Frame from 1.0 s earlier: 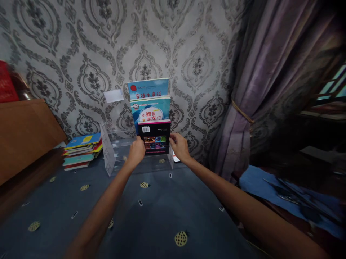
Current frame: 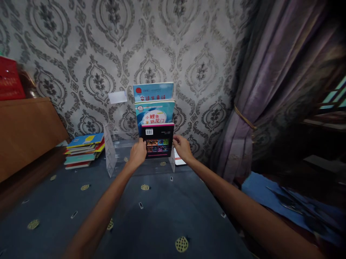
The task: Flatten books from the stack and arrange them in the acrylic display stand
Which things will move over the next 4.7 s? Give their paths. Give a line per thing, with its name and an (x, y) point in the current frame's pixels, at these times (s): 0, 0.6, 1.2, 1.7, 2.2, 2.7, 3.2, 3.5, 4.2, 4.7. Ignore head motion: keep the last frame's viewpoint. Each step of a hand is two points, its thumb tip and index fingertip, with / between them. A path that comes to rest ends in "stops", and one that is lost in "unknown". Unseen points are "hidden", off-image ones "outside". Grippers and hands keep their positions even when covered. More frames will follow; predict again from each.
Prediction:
blue book with yellow heart: (86, 140) (86, 140) (86, 140) (86, 140) (86, 140) (86, 140) (85, 140) (85, 140) (76, 157) (77, 192)
left hand: (144, 142)/(144, 143) (144, 144)/(144, 144) (145, 146)/(145, 145) (137, 166)/(140, 157) (123, 181)/(129, 177) (98, 165)/(101, 161) (99, 143)/(95, 139) (97, 142)/(95, 141) (72, 173)/(80, 164) (73, 194)/(76, 187)
right hand: (173, 140)/(169, 139) (172, 142)/(169, 141) (171, 144)/(169, 141) (169, 160)/(170, 167) (118, 197)/(127, 207) (120, 197)/(130, 206) (121, 197)/(131, 205) (120, 196)/(131, 204) (120, 197)/(129, 205) (119, 198)/(128, 207)

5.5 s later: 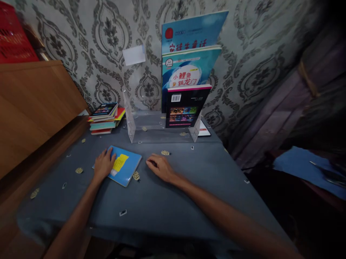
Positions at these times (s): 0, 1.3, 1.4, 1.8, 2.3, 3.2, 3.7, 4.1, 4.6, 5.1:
blue book with yellow heart: (118, 165) (173, 174) (173, 173) (171, 171) (172, 172) (171, 172) (171, 172) (170, 164) stops
left hand: (114, 154)/(112, 148) (166, 160)/(166, 157) (167, 161)/(167, 158) (167, 160)/(169, 156) (165, 159)/(162, 152) (165, 159)/(163, 152) (165, 159)/(165, 151) (166, 152)/(166, 146) (166, 151)/(167, 145) (179, 154)/(180, 146)
right hand: (147, 162)/(147, 166) (177, 159)/(171, 156) (177, 159)/(171, 156) (176, 159)/(171, 155) (168, 158)/(160, 152) (173, 155)/(169, 149) (180, 156)/(172, 151) (179, 150)/(172, 145) (181, 151)/(175, 146) (183, 153)/(178, 146)

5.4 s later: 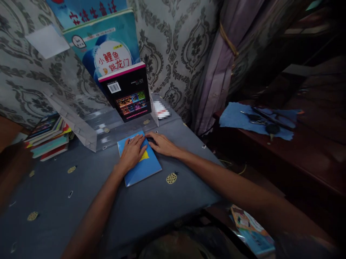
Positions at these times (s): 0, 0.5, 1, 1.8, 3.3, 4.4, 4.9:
blue book with yellow heart: (138, 158) (138, 158) (138, 157) (138, 155) (136, 157) (151, 196) (141, 197)
left hand: (146, 145)/(147, 137) (146, 149)/(149, 144) (148, 153)/(152, 147) (152, 162)/(156, 155) (148, 184)/(154, 174) (139, 245)/(146, 228) (110, 222)/(118, 202)
right hand: (150, 143)/(142, 137) (150, 142)/(142, 136) (150, 143)/(141, 138) (148, 145)/(140, 140) (154, 164)/(146, 155) (180, 223)/(165, 207) (172, 201)/(158, 191)

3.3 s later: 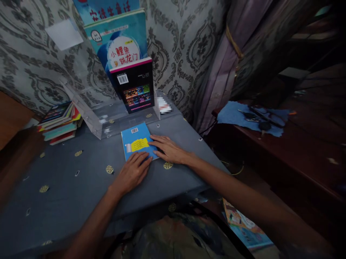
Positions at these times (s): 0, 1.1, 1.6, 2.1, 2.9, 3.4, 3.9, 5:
blue book with yellow heart: (138, 144) (150, 177) (142, 168) (139, 136) (144, 148) (146, 149) stops
left hand: (148, 167)/(154, 159) (137, 216)/(144, 201) (116, 185)/(123, 172) unknown
right hand: (154, 152)/(147, 144) (173, 200)/(161, 185) (168, 173)/(156, 165) (156, 128)/(153, 134) (148, 131)/(154, 139) (150, 134)/(151, 135) (141, 138)/(139, 136) (137, 142)/(133, 135)

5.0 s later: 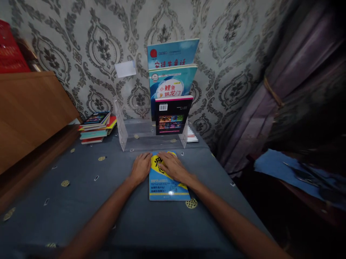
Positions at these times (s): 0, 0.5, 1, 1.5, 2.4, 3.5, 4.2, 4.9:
left hand: (150, 160)/(154, 155) (150, 160)/(153, 155) (152, 158)/(154, 156) (161, 158)/(162, 155) (177, 178)/(182, 174) (181, 205)/(190, 201) (148, 197)/(156, 196) (155, 164)/(152, 156)
right hand: (159, 164)/(155, 156) (172, 159)/(167, 153) (175, 158)/(169, 152) (176, 157)/(169, 151) (174, 158)/(167, 152) stops

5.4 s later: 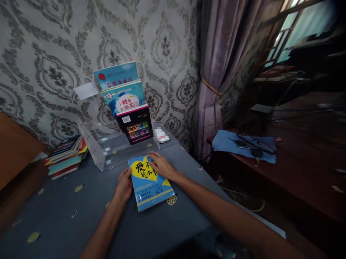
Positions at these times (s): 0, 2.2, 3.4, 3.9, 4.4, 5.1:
blue book with yellow heart: (150, 181) (141, 163) (141, 154) (138, 132) (137, 118) (137, 118)
left hand: (135, 167)/(134, 168) (123, 165)/(132, 161) (132, 160)/(133, 155) (129, 141)/(128, 135) (127, 126)/(125, 121) (128, 126)/(126, 122)
right hand: (150, 162)/(146, 156) (152, 159)/(144, 157) (152, 156)/(148, 155) (149, 136)/(143, 130) (146, 120)/(143, 111) (147, 121)/(144, 112)

